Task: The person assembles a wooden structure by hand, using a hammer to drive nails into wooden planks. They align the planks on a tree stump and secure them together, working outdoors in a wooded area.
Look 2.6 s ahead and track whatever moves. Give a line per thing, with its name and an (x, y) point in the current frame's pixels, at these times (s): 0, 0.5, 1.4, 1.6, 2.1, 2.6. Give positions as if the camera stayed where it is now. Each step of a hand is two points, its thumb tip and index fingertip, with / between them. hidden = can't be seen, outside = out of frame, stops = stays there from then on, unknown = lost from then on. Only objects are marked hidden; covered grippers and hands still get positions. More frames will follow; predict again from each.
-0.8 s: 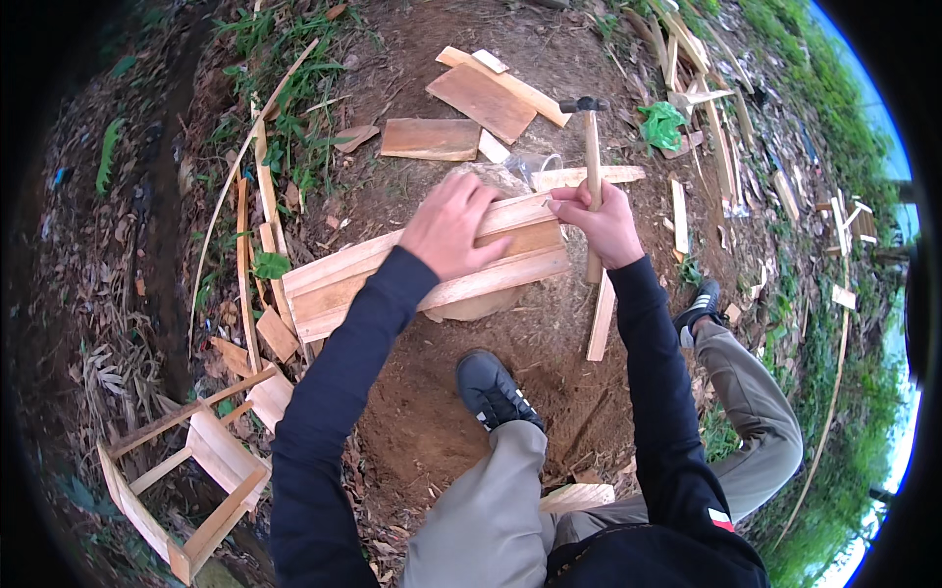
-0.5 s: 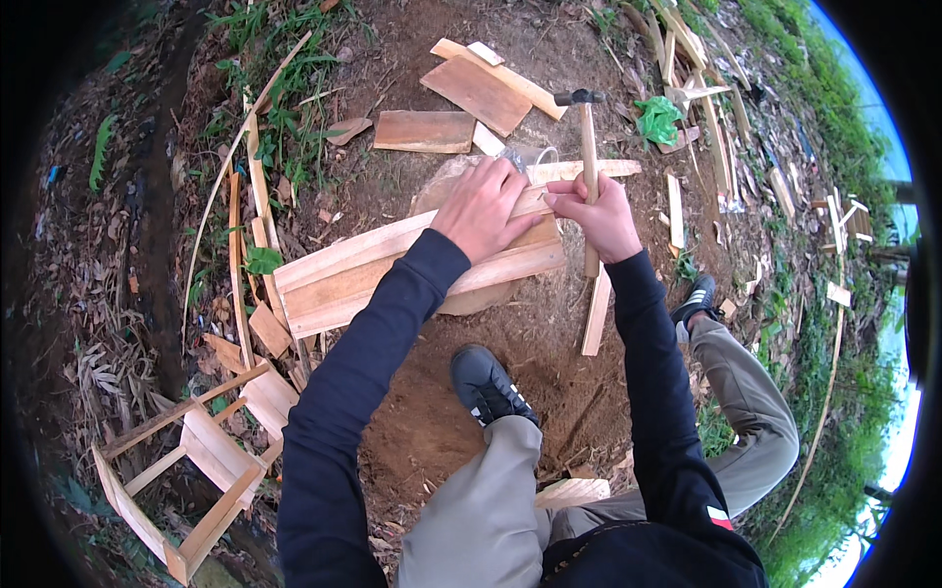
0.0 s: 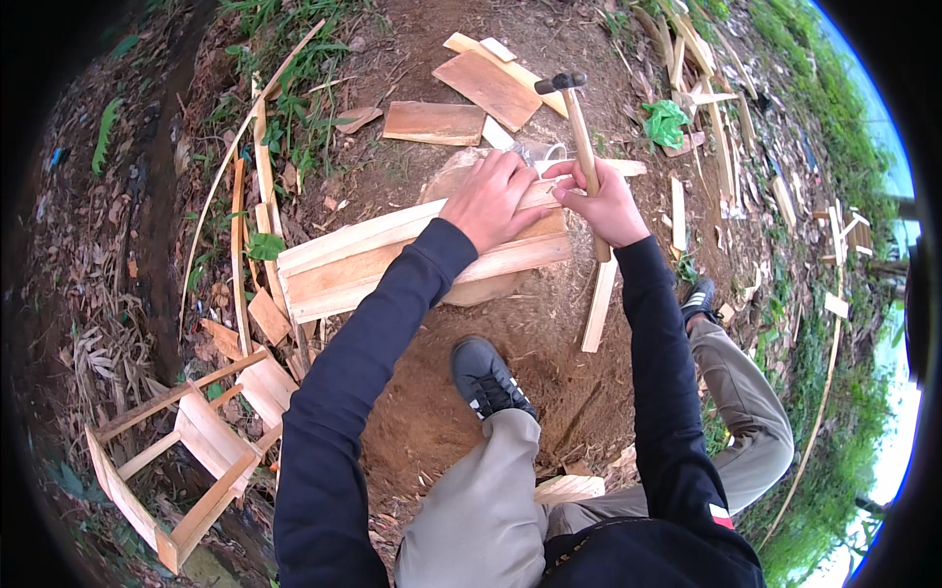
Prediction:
hammer with wooden handle: (581, 141) (590, 141) (563, 140) (573, 142) (585, 159) (586, 166)
left hand: (547, 212)/(532, 178) (496, 224)/(476, 187) (464, 230)/(449, 197) stops
right hand: (557, 192)/(575, 181) (558, 192)/(584, 182) (535, 193)/(548, 181) (537, 194)/(562, 181) (538, 204)/(569, 202) (536, 207)/(563, 211)

